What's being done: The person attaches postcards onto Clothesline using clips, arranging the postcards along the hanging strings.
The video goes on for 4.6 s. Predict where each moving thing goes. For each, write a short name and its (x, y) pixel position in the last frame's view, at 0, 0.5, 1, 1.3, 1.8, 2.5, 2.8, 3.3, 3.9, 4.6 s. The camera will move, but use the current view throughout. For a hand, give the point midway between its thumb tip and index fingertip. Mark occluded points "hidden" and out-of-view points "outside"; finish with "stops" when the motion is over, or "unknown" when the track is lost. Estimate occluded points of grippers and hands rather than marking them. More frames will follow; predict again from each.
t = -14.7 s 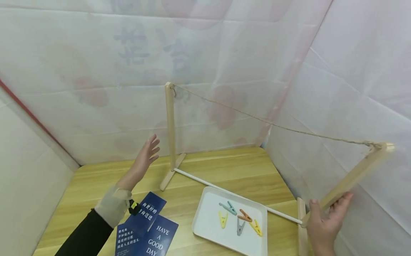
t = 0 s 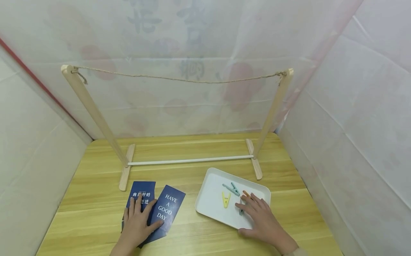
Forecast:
blue "HAVE A GOOD DAY" postcard: (167, 207) (166, 207) (171, 210) (173, 210) (173, 212) (173, 207) (172, 201) (173, 197) (172, 195) (166, 198)
left hand: (160, 214) (171, 216) (178, 217) (177, 215) (176, 208) (164, 195) (160, 197) (160, 196) (157, 193) (152, 195)
right hand: (240, 220) (232, 202) (229, 197) (230, 196) (230, 196) (230, 196) (230, 198) (230, 199) (231, 191) (231, 181)

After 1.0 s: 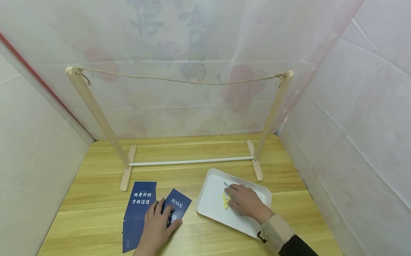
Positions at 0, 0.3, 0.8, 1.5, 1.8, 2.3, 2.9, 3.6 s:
blue "HAVE A GOOD DAY" postcard: (172, 210) (174, 211) (174, 213) (174, 208) (173, 201) (174, 197) (173, 195) (167, 198)
teal clip: (228, 186) (229, 189) (232, 192) (231, 193) (231, 194) (231, 194) (232, 191) (230, 184)
left hand: (178, 218) (178, 215) (177, 208) (165, 195) (161, 197) (161, 196) (158, 193) (154, 195)
right hand: (229, 198) (231, 197) (231, 197) (230, 197) (231, 199) (231, 199) (231, 192) (231, 182)

